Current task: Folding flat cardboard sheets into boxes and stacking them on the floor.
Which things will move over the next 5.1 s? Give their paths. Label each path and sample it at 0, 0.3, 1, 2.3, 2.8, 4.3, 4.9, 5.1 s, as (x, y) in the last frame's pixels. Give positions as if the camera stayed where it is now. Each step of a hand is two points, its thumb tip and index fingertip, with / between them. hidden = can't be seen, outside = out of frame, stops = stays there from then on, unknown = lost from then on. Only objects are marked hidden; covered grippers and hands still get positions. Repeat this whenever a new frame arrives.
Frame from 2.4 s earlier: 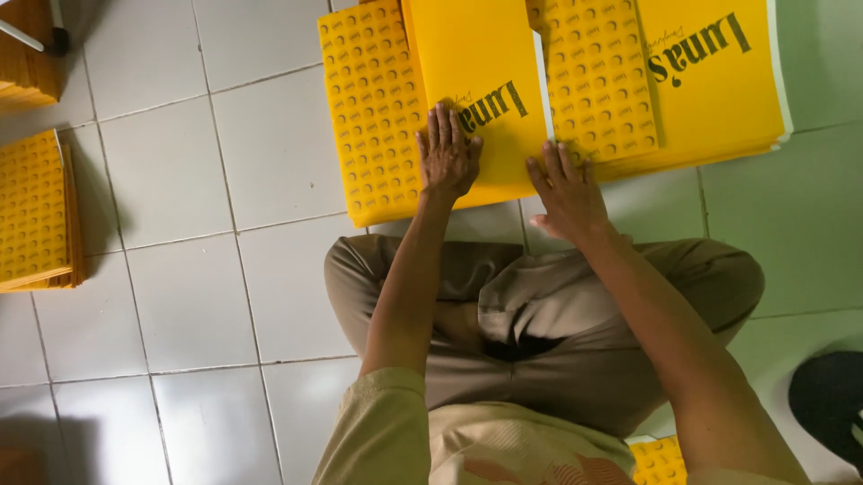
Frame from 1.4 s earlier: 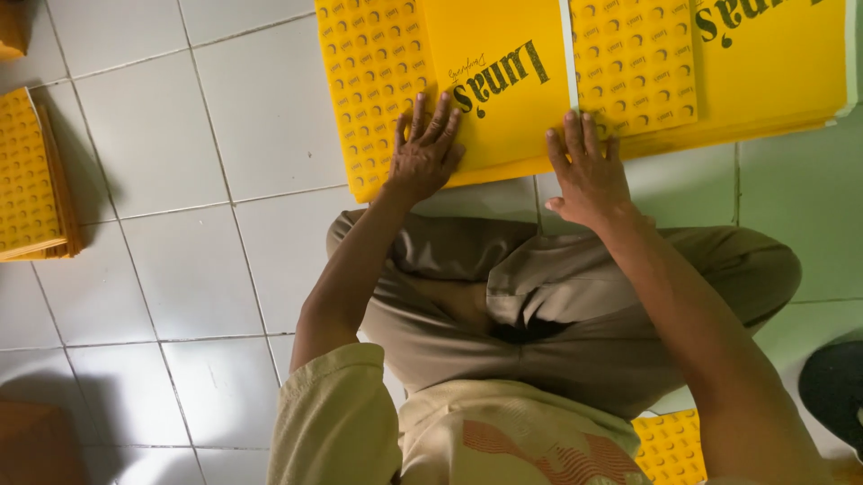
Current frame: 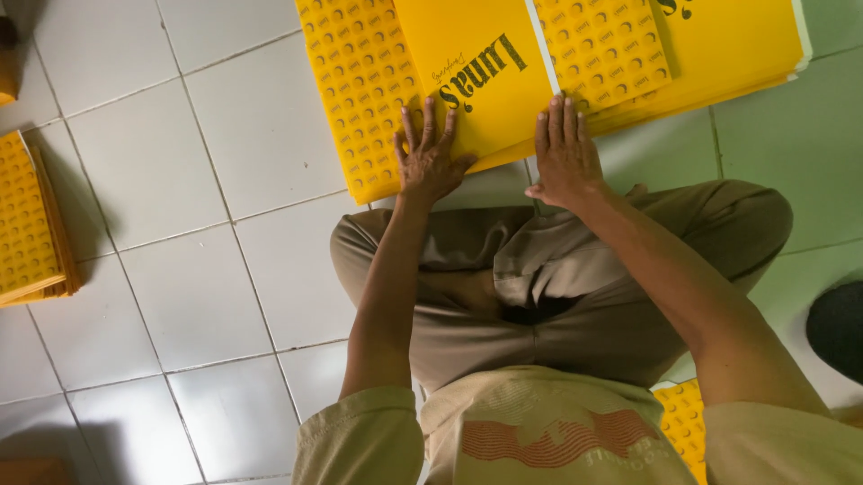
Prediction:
folded yellow Luna's cardboard box: (537, 51) (535, 36) (535, 21) outside outside (514, 1) (516, 16) (517, 22)
left hand: (475, 159)/(455, 112) (475, 170)/(465, 123) (479, 184)/(462, 128) (480, 119)/(455, 97) (501, 98)/(440, 69) (518, 107)/(502, 67) (458, 131)/(409, 112) (457, 129)/(438, 125)
right hand: (533, 191)/(540, 115) (501, 204)/(485, 137) (482, 193)/(468, 123) (438, 38)/outside (566, 89)/(584, 19) (538, 134)/(542, 69) (537, 146)/(546, 84) (529, 152)/(539, 95)

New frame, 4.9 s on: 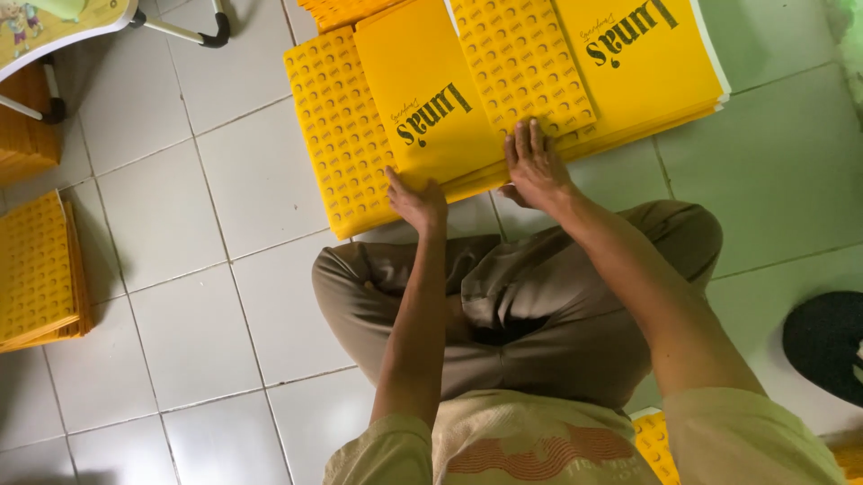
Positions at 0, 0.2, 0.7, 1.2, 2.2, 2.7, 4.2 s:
folded yellow Luna's cardboard box: (475, 78) (474, 84) (498, 82) (469, 126) outside outside hidden
left hand: (431, 180)/(383, 166) (426, 181)/(410, 177) (429, 203)/(396, 205) (418, 217)/(401, 210) outside outside (330, 191)/(305, 182)
right hand: (505, 192)/(507, 137) (497, 198)/(500, 147) (522, 186)/(517, 178) (556, 160)/(581, 163) outside outside (531, 148)/(536, 107)

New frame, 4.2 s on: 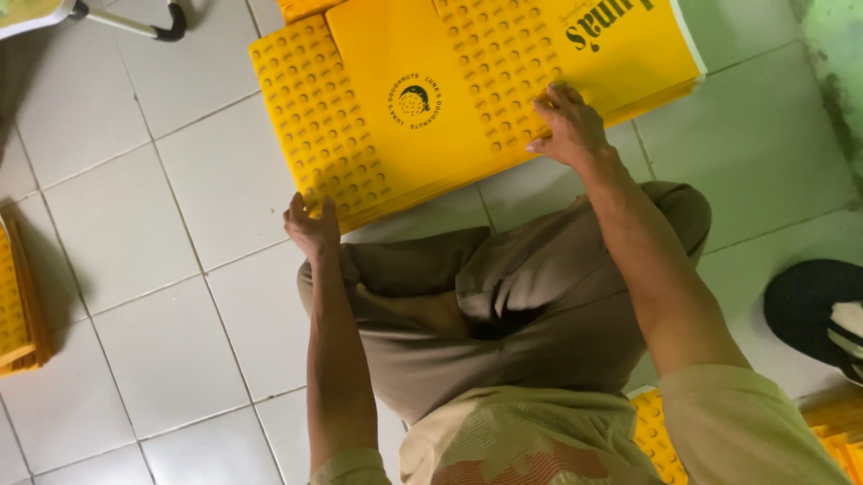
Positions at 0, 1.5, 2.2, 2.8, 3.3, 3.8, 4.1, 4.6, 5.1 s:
yellow Luna's cardboard sheet with white back: (485, 78) (490, 66) (489, 66) (454, 92) (529, 60) (509, 89) (513, 85) (513, 88) (510, 95)
left hand: (328, 202)/(301, 194) (297, 206)/(301, 209) (300, 216)/(276, 218) (444, 249)/(353, 223) (375, 222)/(368, 207) (401, 217)/(404, 194) (407, 206)/(413, 184) (372, 217)/(377, 200) (381, 220)/(377, 201)
right hand: (533, 147)/(536, 106) (528, 155)/(528, 107) (505, 167)/(505, 114) (371, 147)/(371, 141) (790, 1)/outside (664, 85)/(701, 102) (483, 187)/(472, 151) (482, 173)/(473, 158) (448, 189)/(434, 180)

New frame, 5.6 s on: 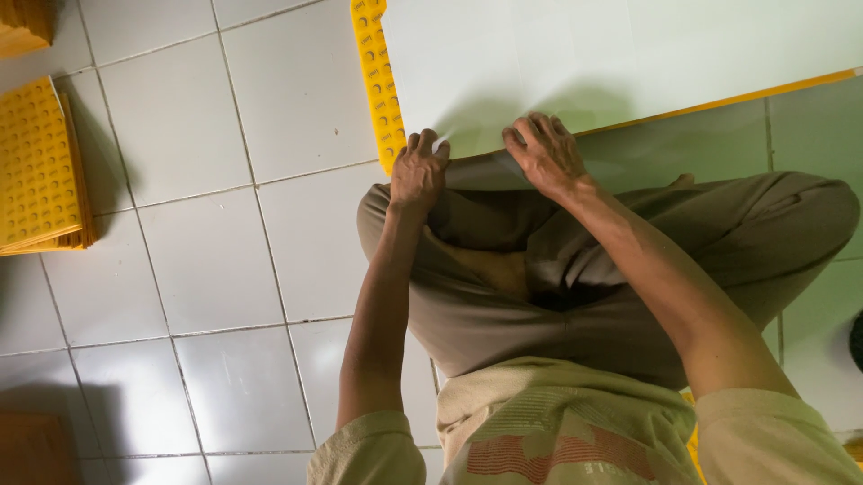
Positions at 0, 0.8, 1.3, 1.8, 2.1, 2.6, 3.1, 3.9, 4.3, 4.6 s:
yellow Luna's cardboard sheet with white back: (620, 43) (622, 52) (617, 49) (609, 52) (611, 50) (608, 46) (603, 53) (636, 23) (645, 8) outside
left hand: (439, 158)/(444, 150) (447, 152)/(446, 150) (445, 151)/(447, 148) (433, 148)/(424, 146) (435, 150)/(410, 144) (429, 156)/(406, 146) (428, 156)/(407, 146) (418, 144)/(420, 148) (477, 118)/(442, 130) (488, 115)/(434, 123)
right hand: (515, 135)/(510, 133) (513, 136)/(514, 139) (504, 135)/(504, 140) (491, 128)/(510, 136) (491, 125)/(498, 123) (458, 174)/(447, 144) (525, 168)/(526, 112) (624, 141)/(615, 80) (584, 145)/(604, 69) (536, 169)/(501, 103)

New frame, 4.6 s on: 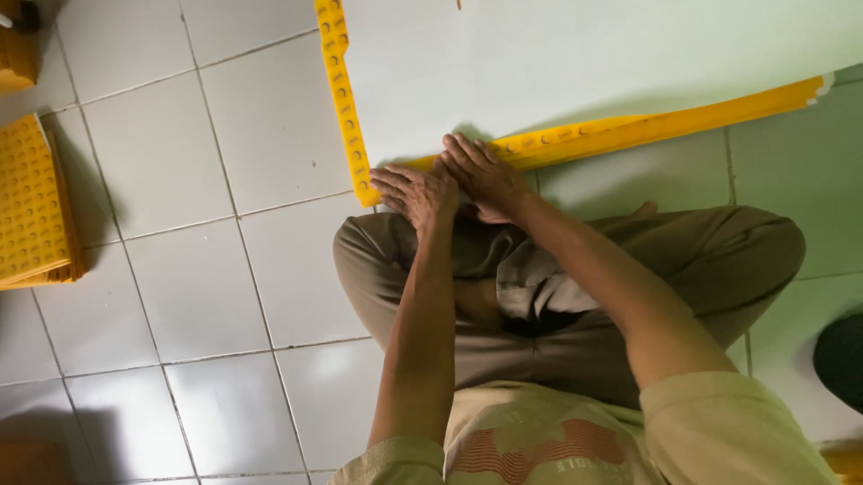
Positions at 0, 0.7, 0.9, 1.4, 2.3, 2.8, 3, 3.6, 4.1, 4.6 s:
yellow Luna's cardboard sheet with white back: (580, 47) (584, 38) (582, 28) (585, 34) (569, 30) (558, 29) (544, 36) (534, 34) (526, 43) (524, 40)
left hand: (438, 156)/(387, 165) (444, 152)/(382, 166) (453, 144)/(398, 162) (493, 137)/(411, 162) (483, 136)/(426, 150) (460, 138)/(403, 148) (471, 139)/(416, 145) (507, 123)/(426, 140) (509, 129)/(428, 144) (500, 133)/(431, 140)
right hand: (488, 205)/(445, 150) (710, 143)/(722, 67) (681, 132)/(717, 53) (660, 148)/(685, 90) (765, 69)/(840, 40) (610, 120)/(651, 64) (554, 173)/(562, 113) (720, 64)/(793, 33) (722, 53)/(814, 37) (603, 152)/(639, 88)

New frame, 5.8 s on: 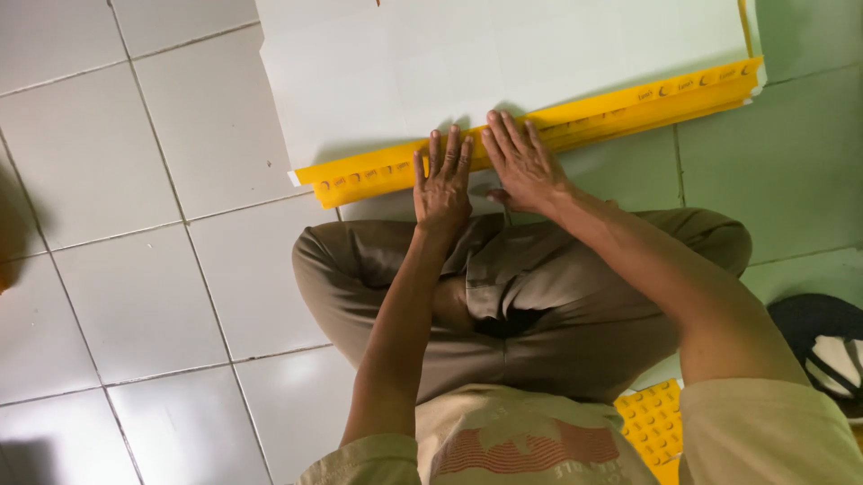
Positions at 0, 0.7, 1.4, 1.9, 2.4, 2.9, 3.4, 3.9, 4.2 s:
yellow Luna's cardboard sheet with white back: (506, 57) (501, 60) (521, 67) (516, 54) (501, 56) (518, 40) (503, 40) (514, 38) (502, 32)
left hand: (465, 185)/(467, 137) (353, 218)/(301, 171) (344, 223)/(293, 174) (442, 200)/(441, 138) (370, 210)/(347, 150) (389, 170)/(327, 149) (590, 164)/(582, 114) (629, 148)/(633, 90) (624, 151)/(626, 96)
right hand: (493, 191)/(489, 126) (654, 151)/(682, 61) (684, 138)/(749, 60) (465, 166)/(450, 134) (618, 145)/(613, 79) (696, 107)/(754, 48) (705, 70)/(737, 69) (759, 50)/(792, 37) (697, 62)/(707, 51)

